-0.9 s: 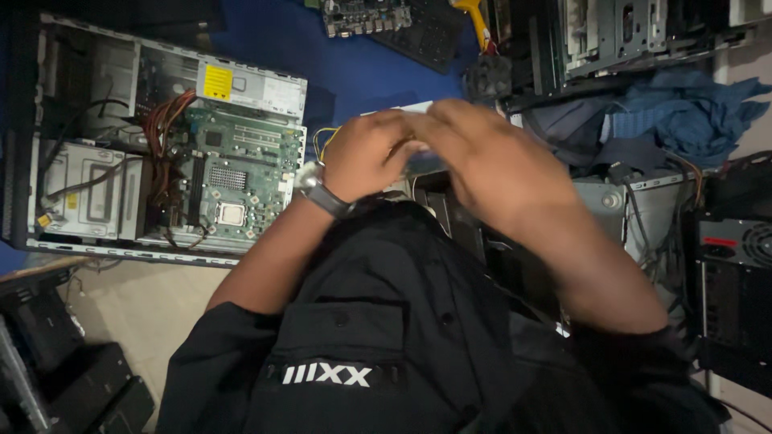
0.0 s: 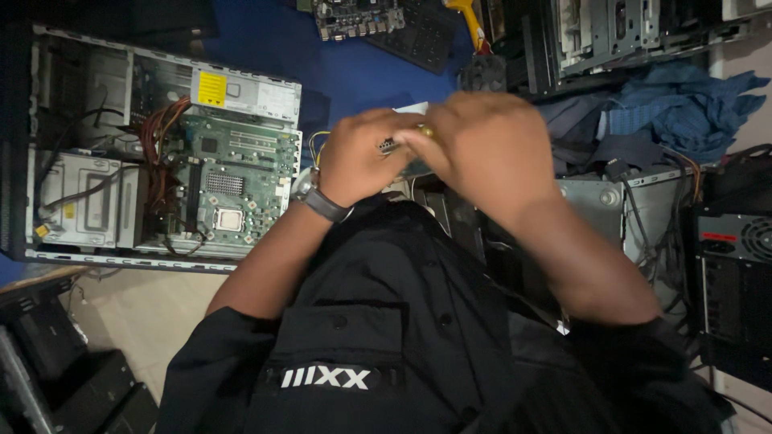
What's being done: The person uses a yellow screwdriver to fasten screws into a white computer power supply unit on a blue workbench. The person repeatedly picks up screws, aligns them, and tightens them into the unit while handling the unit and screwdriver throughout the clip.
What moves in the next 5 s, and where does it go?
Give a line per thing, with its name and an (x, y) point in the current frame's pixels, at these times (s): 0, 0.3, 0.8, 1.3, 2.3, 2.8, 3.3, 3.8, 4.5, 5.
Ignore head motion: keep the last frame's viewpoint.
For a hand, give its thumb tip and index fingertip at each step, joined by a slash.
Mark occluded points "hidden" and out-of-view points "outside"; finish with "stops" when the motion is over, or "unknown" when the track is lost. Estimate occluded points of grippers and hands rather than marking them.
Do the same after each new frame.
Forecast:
yellow screwdriver: (423, 130) (414, 125) (425, 129) (432, 135) (417, 129) (407, 143) (399, 149) hidden hidden (385, 146)
left hand: (417, 144)/(416, 118) (416, 149)/(416, 120) (420, 160)/(426, 120) (420, 151)/(422, 120) (409, 145)/(416, 122) (414, 153)/(409, 133) (364, 167)/(374, 98) (371, 153)/(369, 107) (368, 157)/(355, 109) (368, 158)/(356, 109)
right hand: (410, 141)/(426, 119) (420, 130)/(443, 120) (414, 145)/(445, 132) (411, 137)/(448, 129) (409, 139)/(444, 131) (428, 157)/(418, 135) (433, 160)/(438, 151) (415, 165)/(417, 161) (422, 152)/(419, 146) (421, 158)/(425, 160)

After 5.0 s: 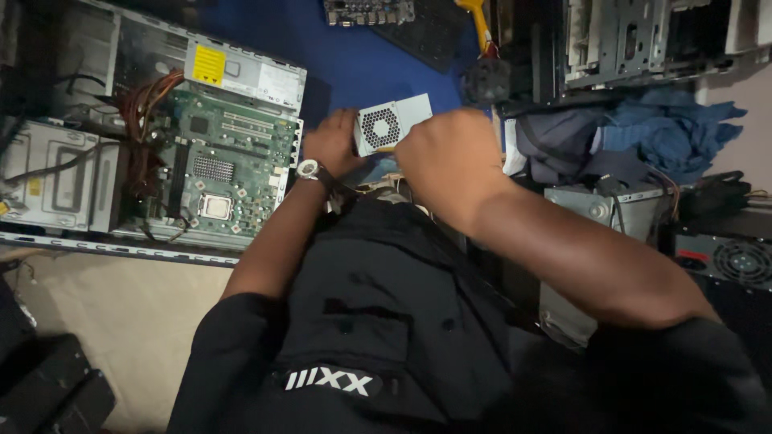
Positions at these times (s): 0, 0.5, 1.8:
right hand: (427, 165)/(430, 167) (432, 153)/(430, 144) (433, 169)/(440, 166)

